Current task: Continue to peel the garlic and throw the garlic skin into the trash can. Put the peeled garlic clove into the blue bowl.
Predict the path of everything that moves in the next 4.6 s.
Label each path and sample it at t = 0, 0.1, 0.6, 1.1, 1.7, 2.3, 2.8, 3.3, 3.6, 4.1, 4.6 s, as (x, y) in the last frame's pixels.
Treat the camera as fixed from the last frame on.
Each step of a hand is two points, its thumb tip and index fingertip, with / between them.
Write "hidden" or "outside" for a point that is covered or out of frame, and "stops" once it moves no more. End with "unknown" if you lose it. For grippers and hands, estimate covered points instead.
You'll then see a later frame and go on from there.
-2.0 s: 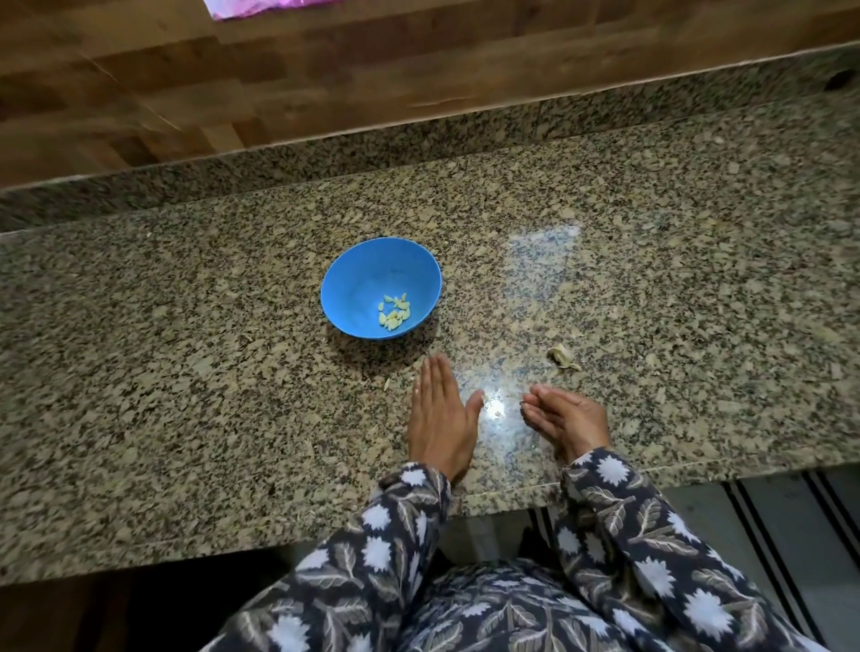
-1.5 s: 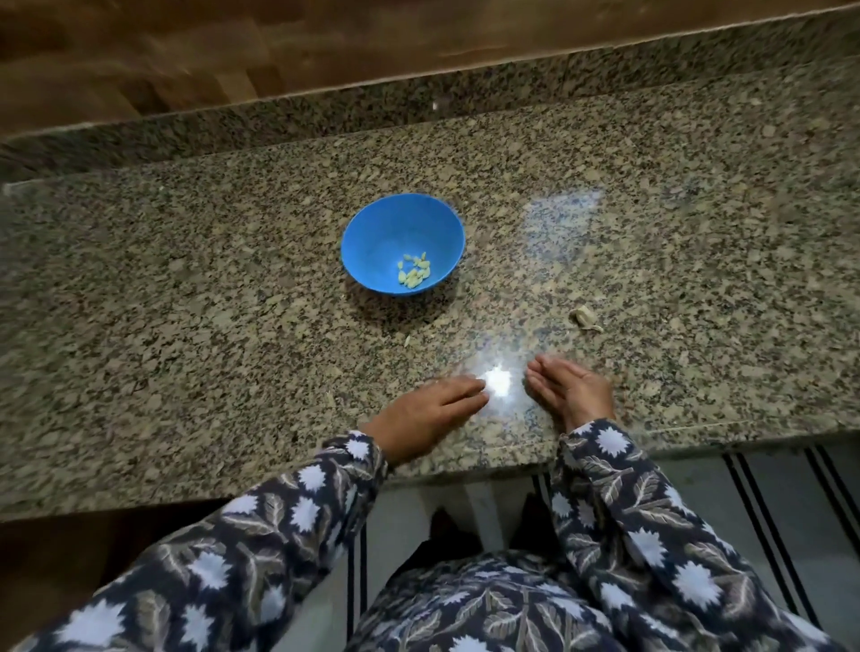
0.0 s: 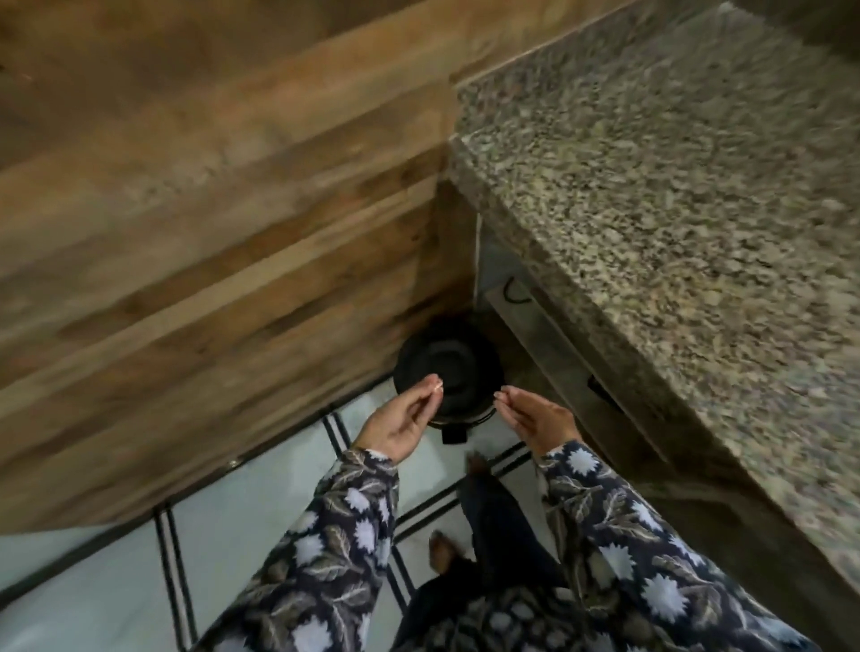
left hand: (436, 388)/(440, 380) (424, 378)/(429, 371) (425, 391)/(435, 382) (429, 383)/(442, 367) (508, 368)/(518, 361) outside outside outside outside outside outside
right hand: (510, 395)/(496, 392) (499, 385)/(489, 385) (469, 386)/(463, 386) (442, 367)/(444, 360) (556, 391)/(543, 383) outside outside outside outside outside outside

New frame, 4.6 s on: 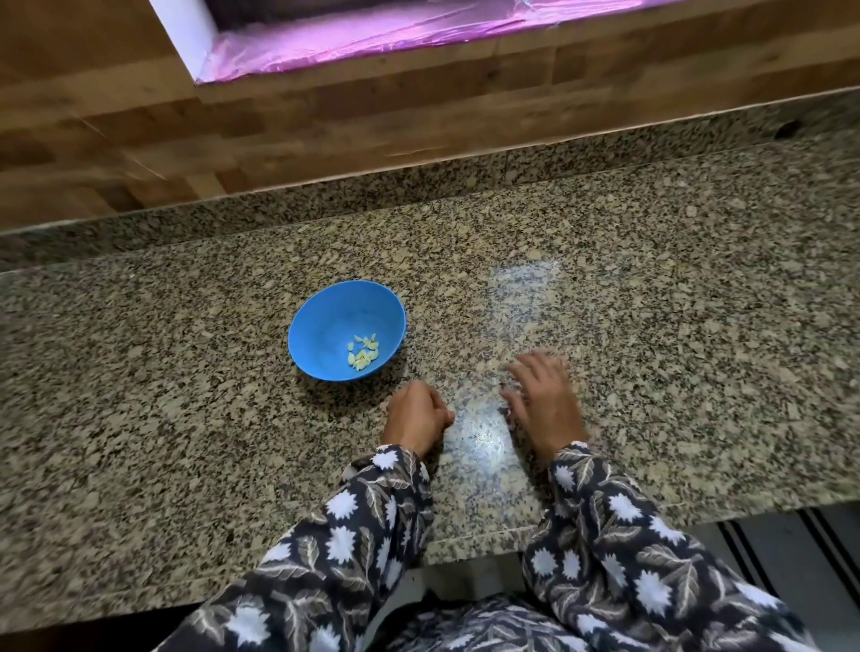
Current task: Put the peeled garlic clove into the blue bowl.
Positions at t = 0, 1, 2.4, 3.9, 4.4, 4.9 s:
partial garlic bulb: (498, 388) (541, 386) stops
small garlic clove: (443, 406) (458, 434) (451, 415) (465, 420) (458, 417) (466, 413)
left hand: (452, 408)/(445, 409) (463, 430)/(453, 437) (447, 417)/(458, 431) (465, 428)/(463, 403) (461, 422)/(460, 410) (460, 415)/(462, 401)
right hand: (502, 390)/(503, 363) (459, 436)/(454, 430) (462, 406)/(471, 412) (463, 416)/(463, 422) (462, 422)/(451, 408) (470, 412)/(462, 419)

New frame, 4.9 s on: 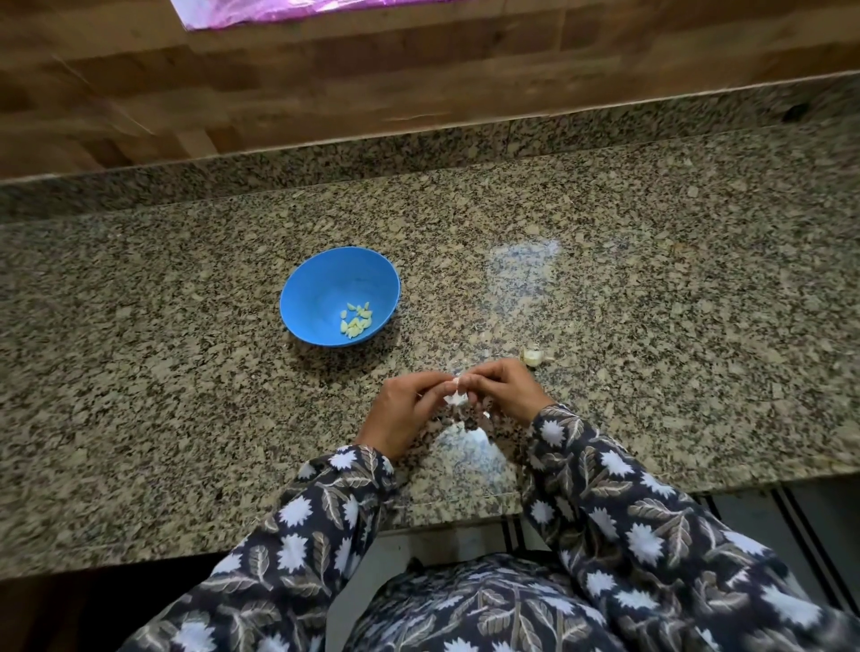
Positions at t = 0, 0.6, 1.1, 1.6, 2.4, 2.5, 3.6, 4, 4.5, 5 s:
small garlic clove: (457, 382) (452, 382) (459, 391) (462, 391) (455, 393) (457, 393) (455, 399) stops
left hand: (451, 383)/(453, 370) (444, 378)/(449, 397) (452, 381)/(454, 399) (452, 389)/(456, 405) (451, 399)/(458, 399) (453, 401)/(457, 399) (449, 407)/(453, 400) (452, 403)/(455, 400) (451, 403)/(451, 391) (454, 406)/(454, 391)
right hand: (461, 381)/(453, 387) (455, 380)/(452, 382) (461, 389)/(460, 397) (467, 389)/(461, 405) (462, 391)/(454, 381) (464, 388)/(457, 382) (461, 397)/(454, 386) (463, 394)/(459, 387) (458, 398)/(454, 384) (465, 399)/(458, 395)

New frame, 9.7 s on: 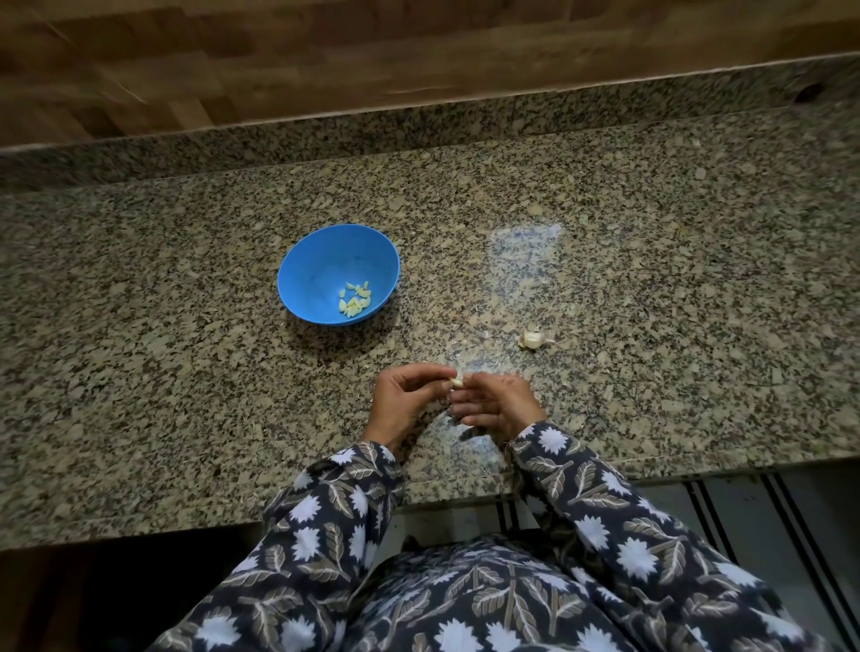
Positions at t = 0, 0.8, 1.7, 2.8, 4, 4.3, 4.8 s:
small garlic clove: (457, 382) (452, 378) (449, 379) (382, 374) (351, 376) stops
bits of garlic skin: (469, 414) (469, 414) (469, 414) hidden (554, 368) (561, 375) (617, 402)
left hand: (448, 390)/(451, 371) (444, 381)/(444, 366) (441, 383)/(439, 366) (374, 373)/(368, 360) (481, 385)/(492, 352) (430, 414)/(406, 363) (575, 442)/(589, 403)
right hand: (463, 381)/(458, 389) (464, 380)/(457, 383) (461, 381)/(456, 378) (476, 379)/(475, 373) (540, 382)/(541, 374) (552, 382)/(554, 372) (607, 407)/(610, 399)

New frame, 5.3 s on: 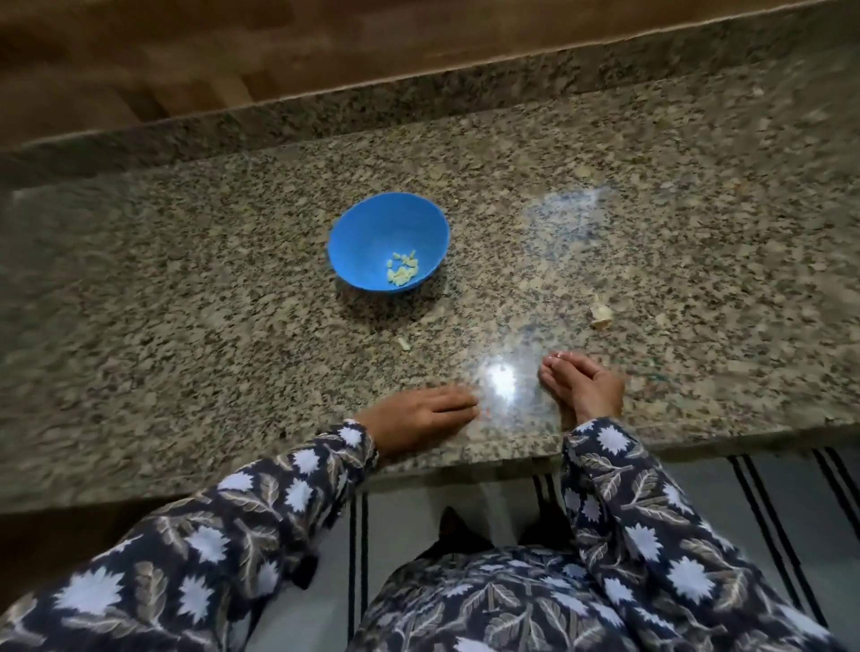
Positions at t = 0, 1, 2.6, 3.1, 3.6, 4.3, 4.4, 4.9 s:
bits of garlic skin: (556, 356) (292, 466) outside (107, 634) (176, 601) hidden hidden hidden
left hand: (457, 417)/(479, 407) (219, 510)/(214, 503) outside outside (181, 603)/(176, 604) (180, 596)/(164, 605) (182, 594)/(162, 607) (186, 596)/(182, 589)
right hand: (548, 365)/(548, 357) (300, 472)/(290, 474) (65, 650)/outside (115, 628)/(122, 622) (187, 580)/(191, 577) (181, 574)/(187, 569) (181, 578)/(187, 572) (191, 566)/(197, 559)

